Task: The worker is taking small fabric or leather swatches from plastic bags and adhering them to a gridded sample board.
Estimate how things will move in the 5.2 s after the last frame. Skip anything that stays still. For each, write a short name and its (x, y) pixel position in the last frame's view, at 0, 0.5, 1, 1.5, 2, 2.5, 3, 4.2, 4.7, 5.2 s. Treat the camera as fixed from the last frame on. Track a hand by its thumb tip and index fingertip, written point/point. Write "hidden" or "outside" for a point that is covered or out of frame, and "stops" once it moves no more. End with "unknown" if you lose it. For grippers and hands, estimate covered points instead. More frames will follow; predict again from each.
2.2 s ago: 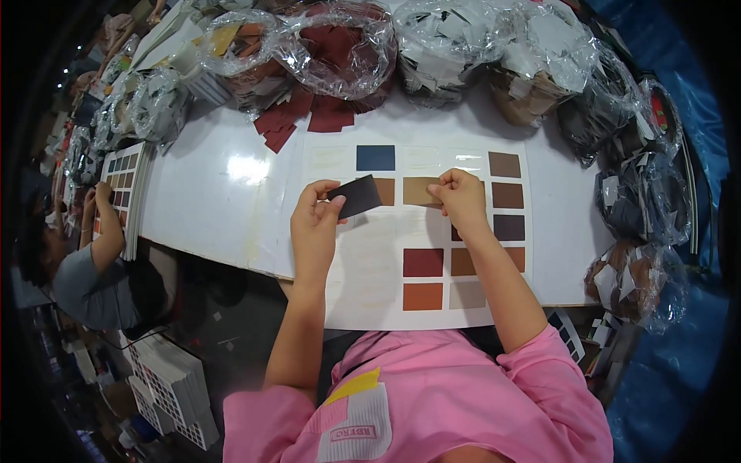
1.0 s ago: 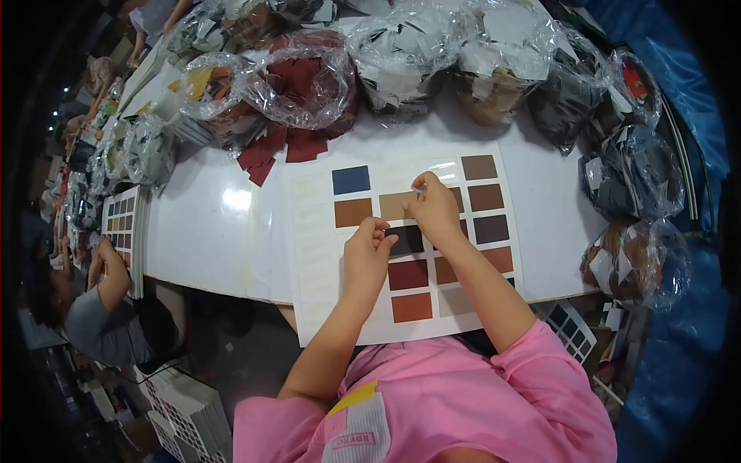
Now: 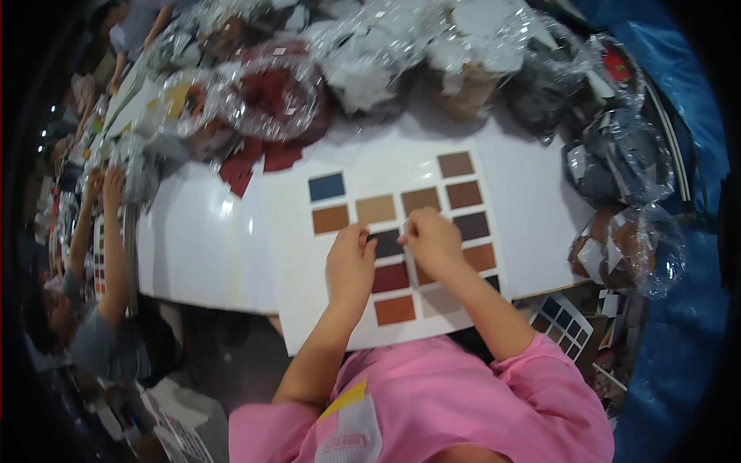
gray swatch: hidden hidden hidden hidden (534, 1) (326, 146) (348, 172) (366, 181) stops
dark taupe swatch: hidden hidden hidden (612, 71) (626, 83) (405, 166) (409, 174) stops
left hand: (371, 244)/(363, 235) (484, 65)/(482, 57) (527, 44)/(526, 43) (546, 31)/(543, 29) (539, 10)/(546, 7) (320, 147)/(314, 147) (338, 171)/(335, 170) (357, 181)/(350, 172) stops
right hand: (402, 238)/(414, 234) (612, 52)/(610, 50) (591, 82)/(594, 79) (621, 66)/(622, 68) (635, 99)/(637, 98) (422, 158)/(426, 157) (420, 167)/(426, 166) stops

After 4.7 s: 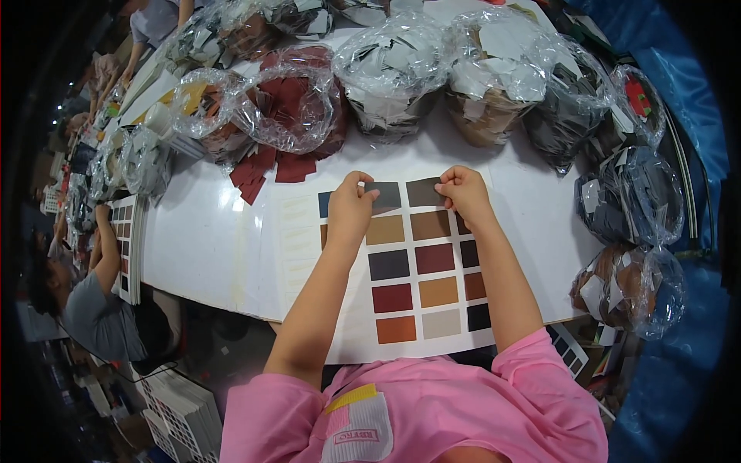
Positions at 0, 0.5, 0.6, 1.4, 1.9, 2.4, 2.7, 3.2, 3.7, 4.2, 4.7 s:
white swatch sample board: (394, 264) (394, 264) (394, 264) (394, 264) (394, 264) (394, 264) (393, 255) (368, 267) (221, 292) (209, 301) hidden
left hand: (375, 194)/(368, 185) (374, 197)/(367, 186) (374, 197)/(366, 185) (418, 238)/(409, 199) (419, 238)/(411, 198) (415, 233)/(388, 194) (358, 240)/(336, 215) (266, 338)/(268, 327) (172, 356)/(187, 344) (214, 333)/(207, 323) (376, 303)/(373, 275)
right hand: (436, 186)/(442, 185) (437, 188)/(442, 186) (437, 188)/(442, 186) (437, 189)/(441, 178) (442, 208)/(439, 185) (484, 218)/(491, 201) (496, 242)/(508, 232) (493, 254)/(491, 242) (293, 286)/(290, 274) (347, 318)/(339, 310) (471, 310)/(459, 303)

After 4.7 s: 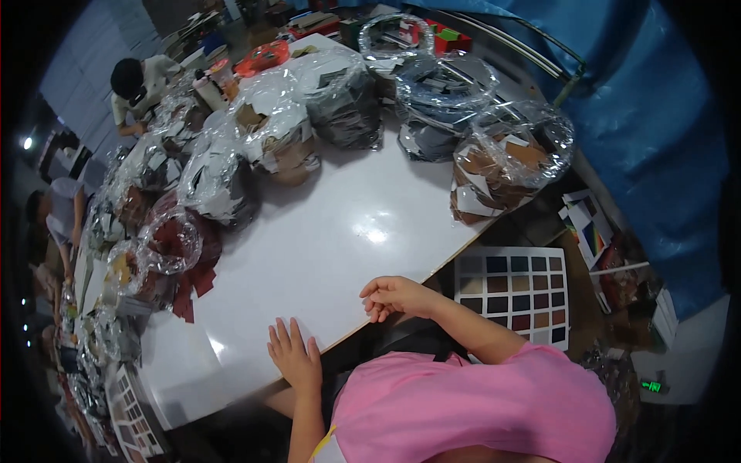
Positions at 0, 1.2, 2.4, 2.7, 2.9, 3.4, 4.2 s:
plastic bag of blue swatches: (442, 102) (442, 102) (442, 102) (442, 102) (442, 102) (438, 97) (348, 168)
plastic bag of brown swatches: (509, 160) (509, 160) (509, 160) (509, 160) (509, 160) (511, 161) (456, 261)
left hand: (309, 342)/(290, 322) (304, 340)/(288, 323) (307, 319)/(288, 301) (411, 216)/(389, 193) (441, 172)/(405, 159) (440, 149)/(416, 137) (350, 242)/(337, 214)
right hand: (371, 297)/(362, 299) (355, 295)/(352, 295) (463, 250)/(460, 253) (559, 159)/(552, 155) (518, 118)/(501, 114) (487, 122)/(474, 109) (409, 174)/(395, 169)

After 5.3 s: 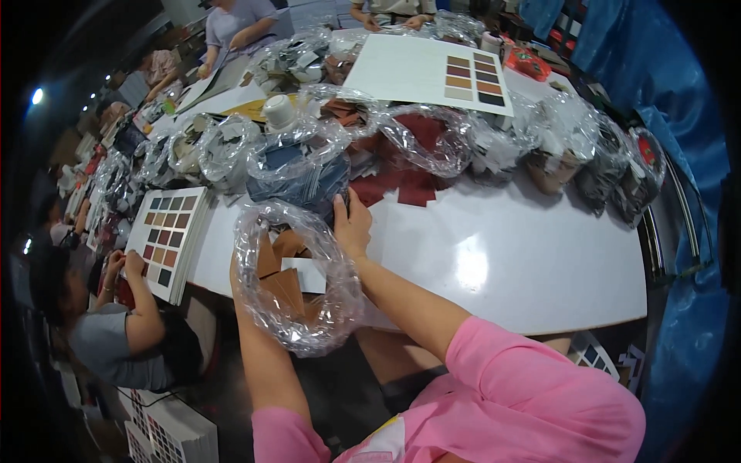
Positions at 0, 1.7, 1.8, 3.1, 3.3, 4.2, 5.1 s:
plastic bag of blue swatches: (299, 168) (298, 183) stops
plastic bag of brown swatches: (295, 278) (279, 274) (283, 269) (288, 276) stops
white swatch sample board: (431, 74) (459, 50) (480, 46) (484, 289) stops
left hand: (227, 240)/(245, 223) (280, 327)/(276, 311) (279, 332)/(275, 318) unknown
right hand: (335, 199)/(347, 191) (532, 49)/(525, 38) (551, 50)/(544, 38) (633, 199)/(658, 192) (637, 194)/(647, 187) (522, 147)/(517, 133) (457, 109)/(460, 106)

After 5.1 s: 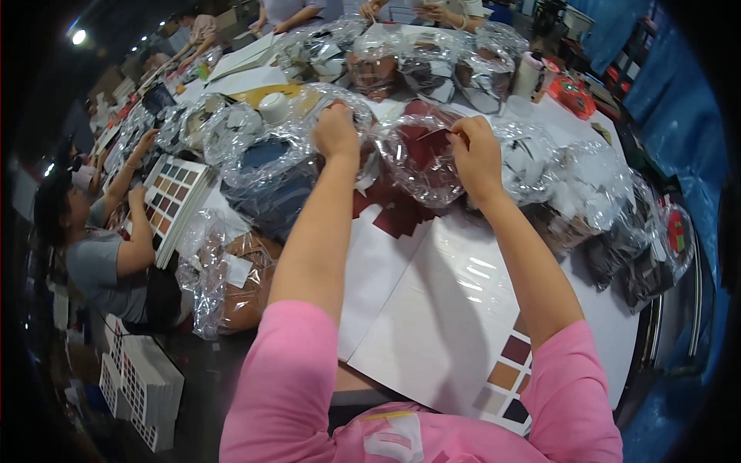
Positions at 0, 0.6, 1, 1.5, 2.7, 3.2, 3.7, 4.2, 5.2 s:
orange swatch: (337, 106) (391, 256) (373, 302) (444, 375) (465, 392) stops
dark red swatch: (435, 141) (556, 327) (550, 332) (498, 354) (503, 364) (482, 366) stops
left hand: (344, 111)/(342, 113) (375, 249)/(370, 228) (361, 293)/(360, 280) (431, 362)/(429, 355) (452, 389)/(451, 378) (440, 391)/(442, 375) (447, 405)/(459, 380) (452, 394)/(462, 373) (525, 145)/(522, 140)
right hand: (452, 137)/(455, 134) (562, 330)/(563, 330) (556, 331)/(558, 332) (507, 354)/(512, 353) (508, 365)/(513, 363) (489, 366)/(494, 367) (480, 367)/(487, 365) (481, 366)/(494, 353) (565, 183)/(562, 182)

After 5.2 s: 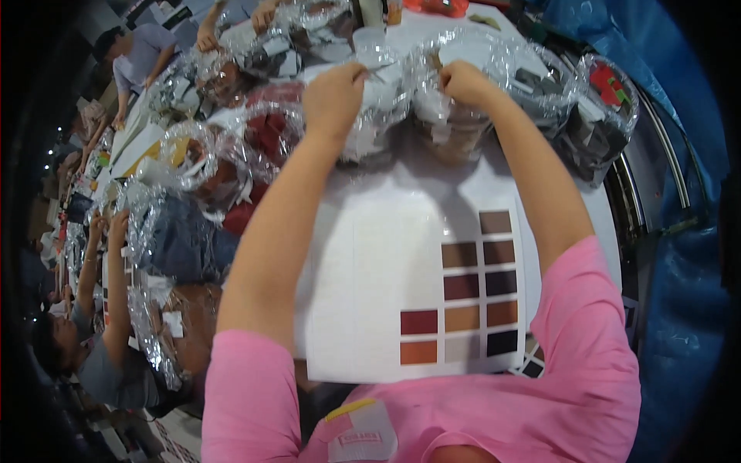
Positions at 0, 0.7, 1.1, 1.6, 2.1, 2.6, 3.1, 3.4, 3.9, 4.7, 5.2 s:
charcoal swatch: (373, 72) (419, 288) stops
tan swatch: (437, 60) (464, 175) (473, 215) (429, 241) (425, 247) (416, 257) stops
left hand: (362, 77)/(360, 74) (405, 283)/(405, 278) (405, 289)/(402, 284) (405, 289)/(401, 281) (405, 288)/(400, 279) (399, 290)/(395, 276) (403, 295)/(402, 282) (405, 295)/(403, 279) (410, 288)/(405, 270) (505, 84)/(503, 79) (505, 80)/(489, 72)
right hand: (443, 90)/(441, 91) (481, 174)/(482, 170) (483, 213)/(485, 212) (440, 231)/(439, 229) (437, 238)/(436, 237) (426, 248)/(425, 246) (427, 245)/(426, 242) (425, 250)/(425, 247) (427, 246)/(429, 234) (585, 105)/(588, 96) (591, 118)/(589, 114)

